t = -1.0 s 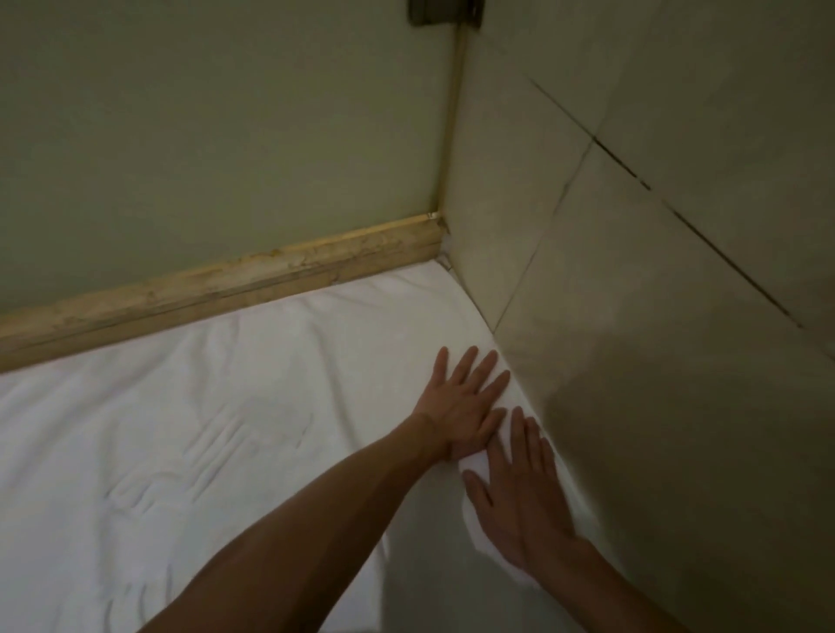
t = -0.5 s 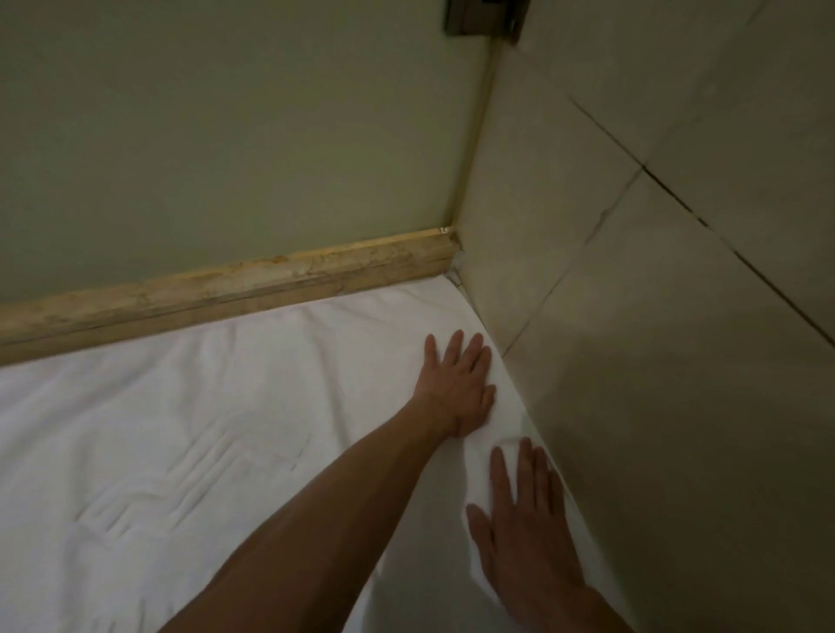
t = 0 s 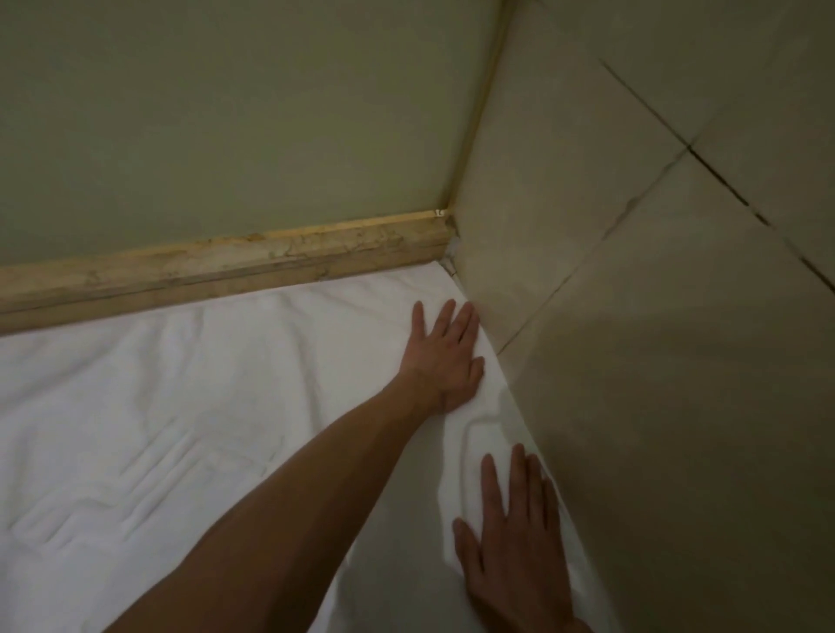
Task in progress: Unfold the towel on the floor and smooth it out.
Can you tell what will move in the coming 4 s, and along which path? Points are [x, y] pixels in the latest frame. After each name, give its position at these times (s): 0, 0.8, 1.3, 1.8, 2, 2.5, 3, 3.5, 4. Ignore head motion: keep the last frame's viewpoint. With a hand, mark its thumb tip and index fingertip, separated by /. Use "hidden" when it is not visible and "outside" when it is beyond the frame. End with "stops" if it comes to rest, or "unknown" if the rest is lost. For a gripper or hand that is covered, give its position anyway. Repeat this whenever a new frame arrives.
white towel: [163, 529] [171, 516] [157, 531] [139, 556] [138, 567] [124, 571] [123, 572] [128, 595] [135, 577]
left hand: [482, 354]/[475, 307] [462, 320]/[445, 279] [459, 329]/[447, 282] [477, 466]/[487, 399] [511, 549]/[531, 474] [447, 603]/[474, 523] [442, 597]/[449, 508] outside/[236, 547] outside/[66, 548]
right hand: [470, 500]/[496, 477] [462, 521]/[497, 464] [468, 500]/[492, 476] [474, 554]/[503, 488] [498, 622]/[532, 554] outside/[547, 562] outside/[524, 560] [284, 601]/[329, 506] [277, 594]/[320, 467]

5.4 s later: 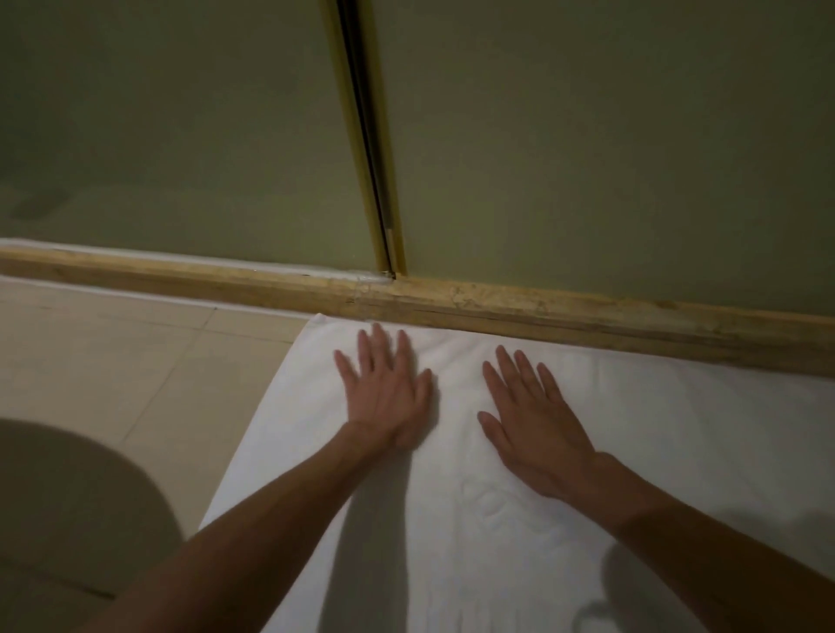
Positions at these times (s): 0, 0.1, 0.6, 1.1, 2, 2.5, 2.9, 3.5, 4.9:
white towel: [535, 548] [531, 543] [501, 526] [500, 538] [542, 592] [552, 604] [551, 607] [560, 604] [564, 603]
left hand: [430, 368]/[401, 326] [402, 357]/[364, 323] [377, 352]/[343, 318] [376, 355]/[345, 316] outside outside outside outside/[526, 627] [749, 614]/[700, 501]
right hand: [483, 408]/[486, 357] [455, 405]/[458, 355] [399, 402]/[406, 353] [413, 412]/[421, 359] outside outside outside outside [768, 627]/[798, 557]

